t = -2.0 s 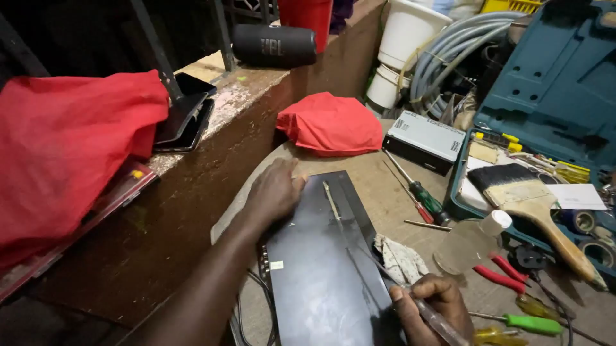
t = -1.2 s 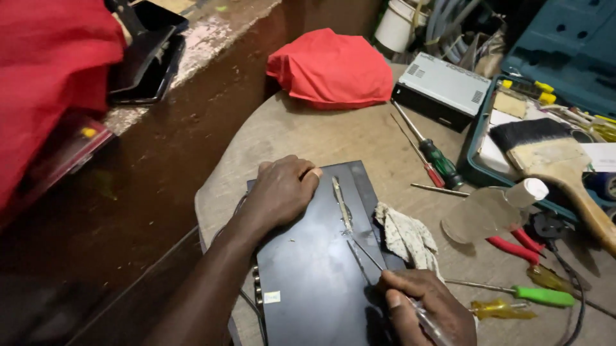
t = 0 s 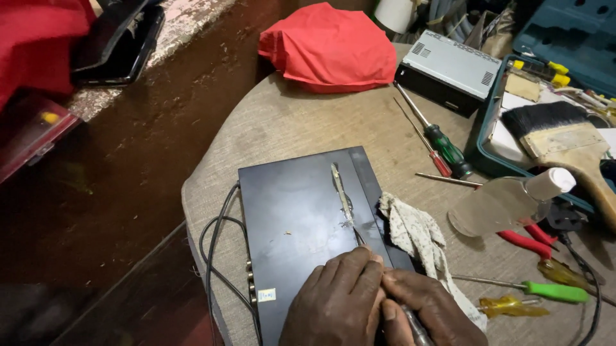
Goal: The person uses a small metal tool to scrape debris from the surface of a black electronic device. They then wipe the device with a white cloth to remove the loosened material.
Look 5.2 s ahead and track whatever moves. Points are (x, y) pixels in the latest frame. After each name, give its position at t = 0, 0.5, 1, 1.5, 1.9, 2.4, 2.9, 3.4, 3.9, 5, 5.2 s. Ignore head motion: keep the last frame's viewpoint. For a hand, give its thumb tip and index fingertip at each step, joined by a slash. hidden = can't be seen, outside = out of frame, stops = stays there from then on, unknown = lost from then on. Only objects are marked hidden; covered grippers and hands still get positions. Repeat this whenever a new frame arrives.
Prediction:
left hand: (380, 288)/(381, 258) (375, 291)/(377, 257) (381, 286)/(379, 258) (379, 282)/(378, 254) (379, 288)/(375, 252) (378, 289)/(375, 254) (377, 288)/(373, 250) stops
right hand: (390, 299)/(380, 274) (382, 297)/(376, 271) (388, 297)/(374, 271) (385, 295)/(375, 269) (385, 294)/(371, 271) (386, 293)/(371, 270) (384, 290)/(371, 266) (383, 291)/(374, 267) (390, 288)/(378, 261) stops

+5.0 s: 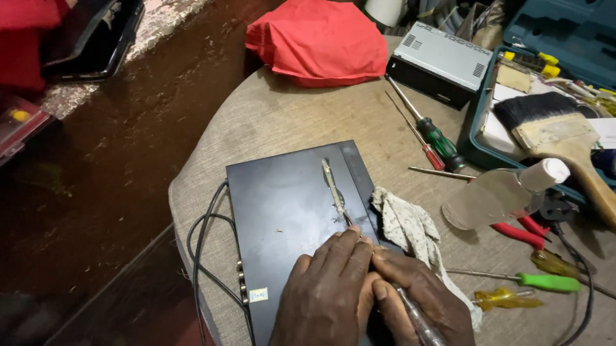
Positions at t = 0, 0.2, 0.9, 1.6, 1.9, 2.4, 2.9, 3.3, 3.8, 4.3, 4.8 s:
right hand: (383, 284)/(374, 258) (385, 286)/(373, 259) (382, 285)/(371, 260) (379, 283)/(367, 259) (380, 282)/(368, 257) (377, 280)/(365, 252) (381, 277)/(367, 256) (379, 276)/(361, 253) (383, 277)/(370, 258) (377, 277)/(364, 260) (375, 276)/(362, 254)

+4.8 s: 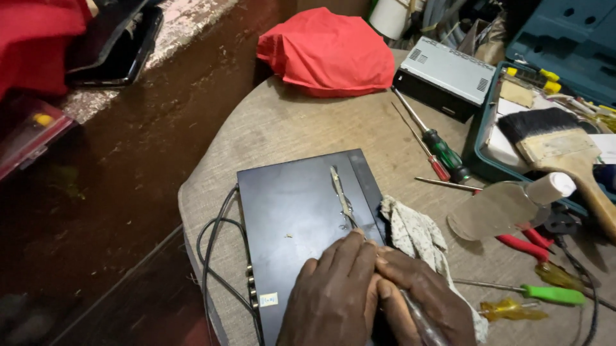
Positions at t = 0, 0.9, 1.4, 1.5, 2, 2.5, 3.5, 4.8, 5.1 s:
clear-handled metal screwdriver: (394, 284) (394, 284) (403, 291) (402, 291) (398, 288) (395, 288) (399, 284) (408, 288) (403, 292)
left hand: (379, 282)/(374, 243) (380, 283)/(375, 245) (387, 282)/(385, 257) (388, 289)/(383, 255) (386, 284)/(379, 253) (382, 286)/(376, 249) (381, 283)/(378, 247) (389, 285)/(383, 248) (388, 288)/(383, 257)
right hand: (384, 284)/(371, 262) (385, 283)/(370, 263) (401, 295)/(385, 270) (399, 288)/(380, 271) (396, 291)/(381, 270) (392, 291)/(375, 268) (392, 284)/(377, 261) (401, 290)/(385, 264) (406, 300)/(383, 274)

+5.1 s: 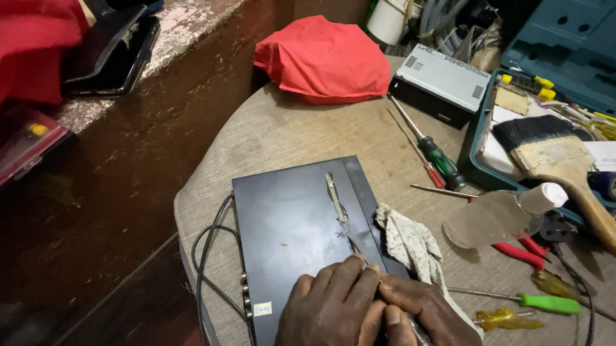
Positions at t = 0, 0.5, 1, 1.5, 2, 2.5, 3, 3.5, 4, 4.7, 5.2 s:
clear-handled metal screwdriver: (397, 303) (393, 301) (397, 303) (399, 306) (398, 306) (397, 307) (398, 306) (397, 305) (397, 304) (397, 291) (390, 291)
left hand: (382, 298)/(377, 267) (377, 298)/(372, 262) (379, 298)/(374, 261) (379, 299)/(376, 266) (380, 298)/(374, 265) (379, 299)/(373, 264) (379, 295)/(377, 267) (376, 296)/(375, 264) (377, 298)/(373, 261) (374, 293)/(372, 254) (373, 294)/(370, 252)
right hand: (399, 311)/(377, 284) (388, 304)/(370, 280) (390, 300)/(372, 278) (393, 303)/(377, 285) (392, 306)/(378, 286) (390, 308)/(375, 285) (393, 303)/(377, 288) (390, 305)/(374, 283) (387, 302)/(373, 281) (387, 288)/(369, 269) (386, 289)/(365, 273)

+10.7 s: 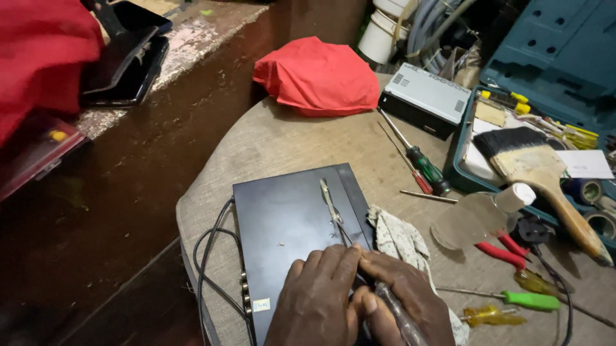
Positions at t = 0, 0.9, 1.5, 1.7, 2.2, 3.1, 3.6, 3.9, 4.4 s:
left hand: (361, 293)/(360, 246) (374, 290)/(373, 253) (368, 284)/(369, 249) (373, 289)/(369, 250) (368, 283)/(370, 254) (367, 283)/(368, 250) (366, 280)/(367, 253) (370, 285)/(366, 250) (366, 278)/(363, 241)
right hand: (369, 293)/(361, 260) (390, 300)/(373, 275) (387, 296)/(371, 274) (388, 297)/(371, 273) (386, 297)/(372, 276) (382, 293)/(366, 276) (381, 289)/(364, 274) (383, 289)/(365, 274) (374, 285)/(360, 270)

